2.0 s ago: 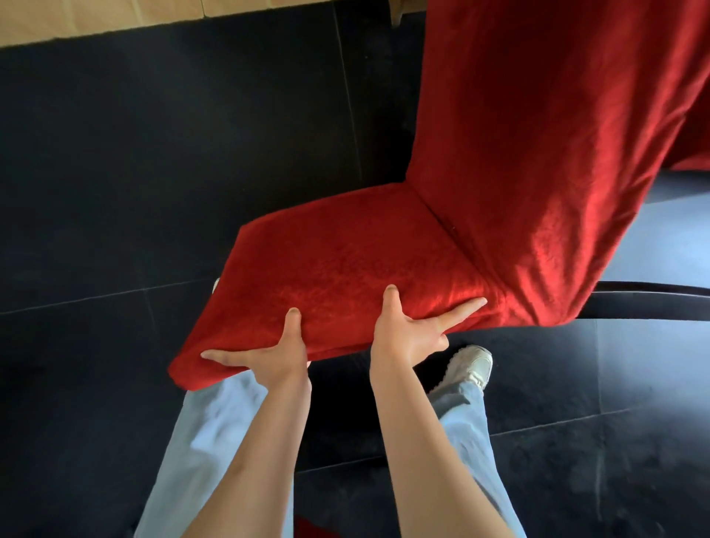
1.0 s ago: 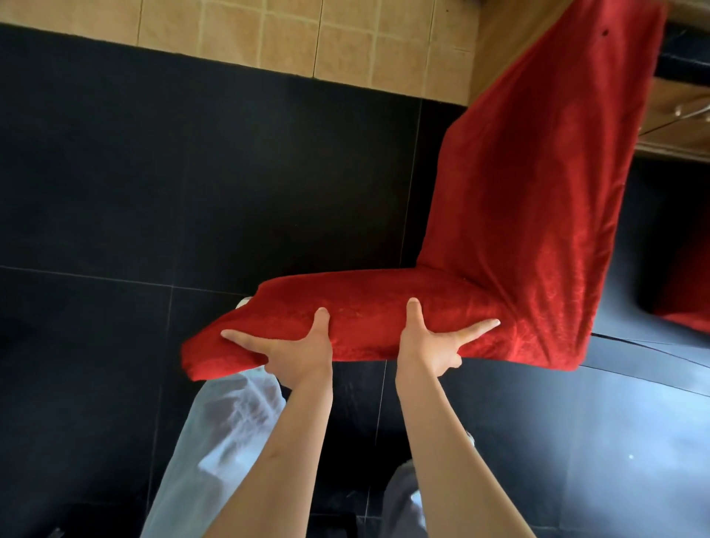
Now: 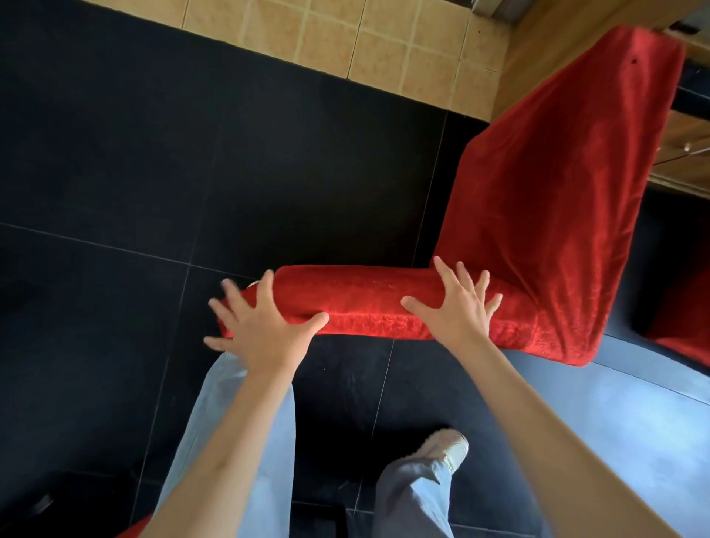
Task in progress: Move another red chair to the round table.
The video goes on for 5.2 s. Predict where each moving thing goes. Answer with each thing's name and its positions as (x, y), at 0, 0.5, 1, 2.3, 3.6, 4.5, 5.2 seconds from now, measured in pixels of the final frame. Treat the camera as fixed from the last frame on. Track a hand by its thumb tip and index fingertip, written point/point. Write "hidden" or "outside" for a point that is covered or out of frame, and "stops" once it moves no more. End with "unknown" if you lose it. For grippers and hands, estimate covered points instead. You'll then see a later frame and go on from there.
red fabric-covered chair: (488, 266) (486, 270) (486, 272) (489, 281) (491, 283) (519, 329) outside
left hand: (327, 313)/(268, 270) (333, 316)/(313, 269) (316, 342)/(308, 268) (311, 337)/(307, 277) (307, 301)/(265, 251) (275, 350)/(232, 294) (490, 528)/(375, 328)
right hand: (401, 295)/(437, 253) (383, 320)/(402, 264) (391, 345)/(396, 262) (389, 337)/(415, 282) (378, 310)/(423, 273) (384, 360)/(428, 311) (545, 481)/(573, 384)

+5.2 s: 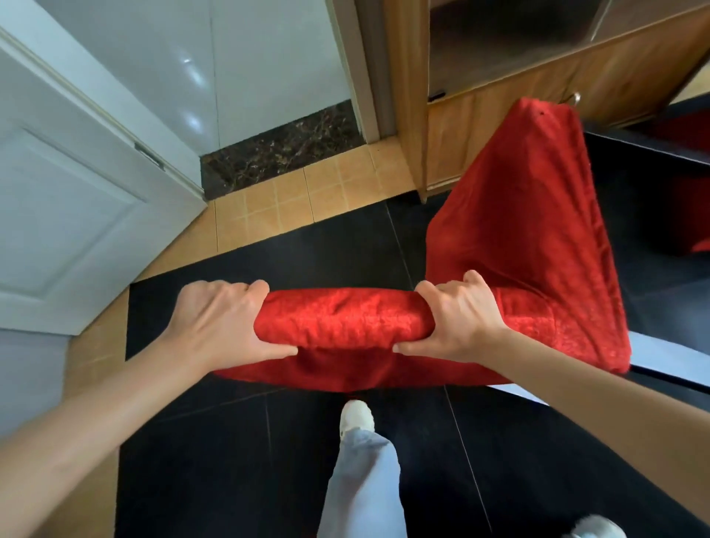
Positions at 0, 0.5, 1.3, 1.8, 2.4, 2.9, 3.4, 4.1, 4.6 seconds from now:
red fabric-covered chair: (488, 283) (681, 309) outside outside outside outside hidden hidden hidden
left hand: (308, 346)/(256, 303) (438, 371)/(373, 307) outside outside unknown
right hand: (394, 344)/(423, 297) (541, 372)/(558, 312) outside outside outside outside outside unknown

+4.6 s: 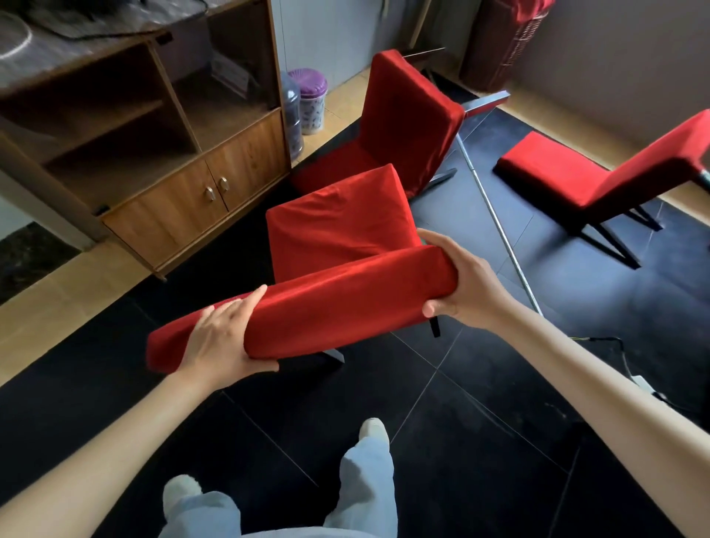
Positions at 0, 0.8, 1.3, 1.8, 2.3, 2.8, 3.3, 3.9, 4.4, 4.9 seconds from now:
red fabric-covered chair: (338, 272) (325, 273) (336, 281) (345, 287) (333, 283) (322, 308) (278, 349) (238, 383) (241, 385) (381, 390)
left hand: (280, 373)/(263, 285) (277, 354)/(271, 288) (295, 339)/(301, 278) (315, 340)/(326, 282) (308, 342)/(324, 285) (278, 361)/(310, 309) (214, 380)/(268, 339) (165, 408)/(237, 373) (160, 411)/(240, 369) (184, 282)/(213, 248)
right hand: (417, 303)/(414, 229) (408, 310)/(427, 238) (429, 359)/(444, 290) (432, 378)/(456, 313) (400, 380)/(432, 315) (368, 431)/(418, 367) (262, 491)/(340, 461) outside/(286, 522) outside/(288, 502) (209, 356)/(270, 337)

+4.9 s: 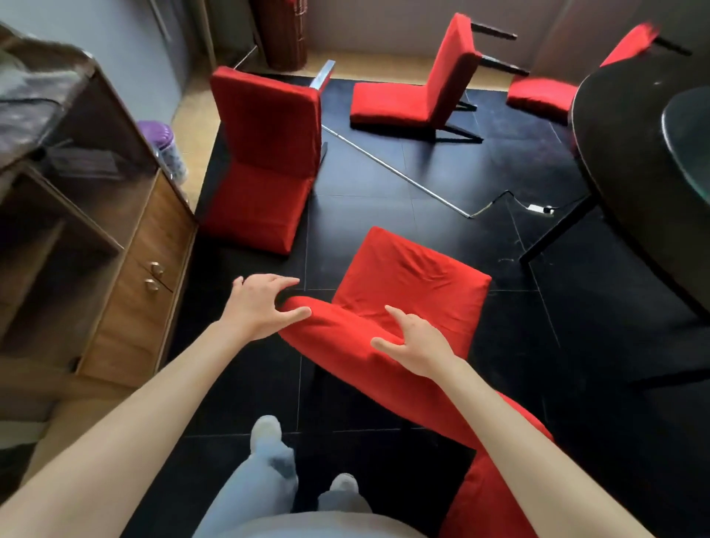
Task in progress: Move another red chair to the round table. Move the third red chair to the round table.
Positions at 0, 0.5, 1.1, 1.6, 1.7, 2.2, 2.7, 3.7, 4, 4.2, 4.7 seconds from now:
red fabric-covered chair: (266, 164) (266, 164) (266, 164) (266, 164) (266, 164) (266, 164) (266, 164) (266, 164) (266, 164) (266, 164) (279, 172)
left hand: (310, 309)/(297, 278) (198, 216)/(192, 204) (205, 169)/(202, 160) (211, 134)/(204, 132) (206, 126)/(198, 125) (207, 86)/(193, 86) (256, 117)/(236, 127) (307, 172)/(296, 185) (304, 196)/(294, 209) (297, 206)/(289, 221) (290, 217)/(287, 237)
right hand: (371, 337)/(387, 303) (272, 236)/(295, 216) (284, 189)/(306, 178) (282, 132)/(296, 122) (275, 119)/(288, 108) (255, 74)/(258, 63) (280, 82)/(268, 72) (324, 154)/(315, 148) (317, 183)/(311, 175) (306, 189)/(305, 179) (296, 193)/(306, 180)

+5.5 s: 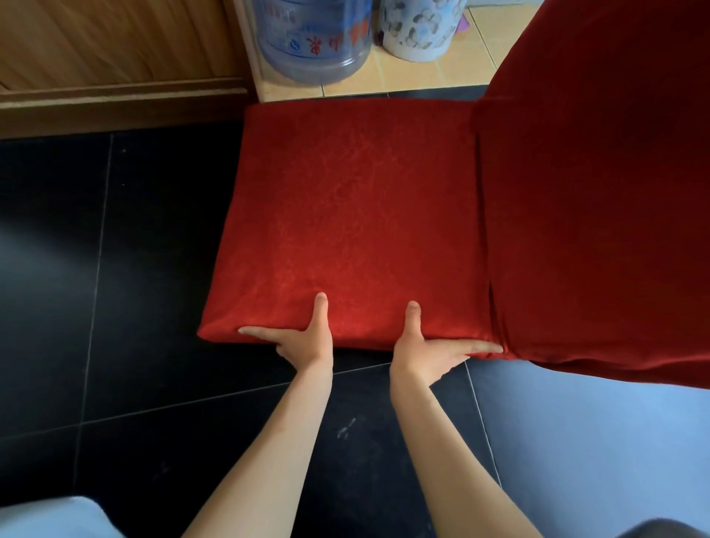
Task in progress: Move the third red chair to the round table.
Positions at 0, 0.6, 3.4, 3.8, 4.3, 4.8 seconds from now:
red fabric-covered chair: (486, 227) (487, 227) (563, 229) (539, 142) (510, 84) (499, 68)
left hand: (324, 291)/(243, 329) (323, 290)/(244, 327) (149, 433)/outside (142, 187)/outside (138, 36)/outside (141, 29)/outside
right hand: (411, 299)/(495, 347) (415, 297)/(500, 346) (461, 320)/outside (427, 147)/(672, 78) (398, 54)/outside (386, 28)/outside

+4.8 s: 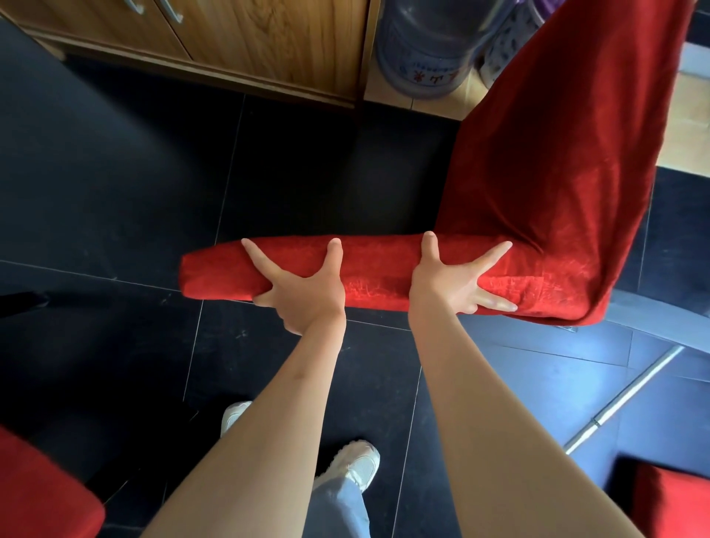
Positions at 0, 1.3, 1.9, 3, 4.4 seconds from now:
red fabric-covered chair: (488, 233) (475, 227) (416, 233) (416, 239) (521, 232)
left hand: (336, 235)/(242, 239) (268, 260)/(206, 243) (255, 295)/(235, 233) (250, 307)/(238, 237) (254, 296)/(256, 209)
right hand: (426, 232)/(508, 242) (410, 245)/(481, 223) (291, 309)/(290, 221) (314, 310)/(318, 217) (333, 291)/(354, 199)

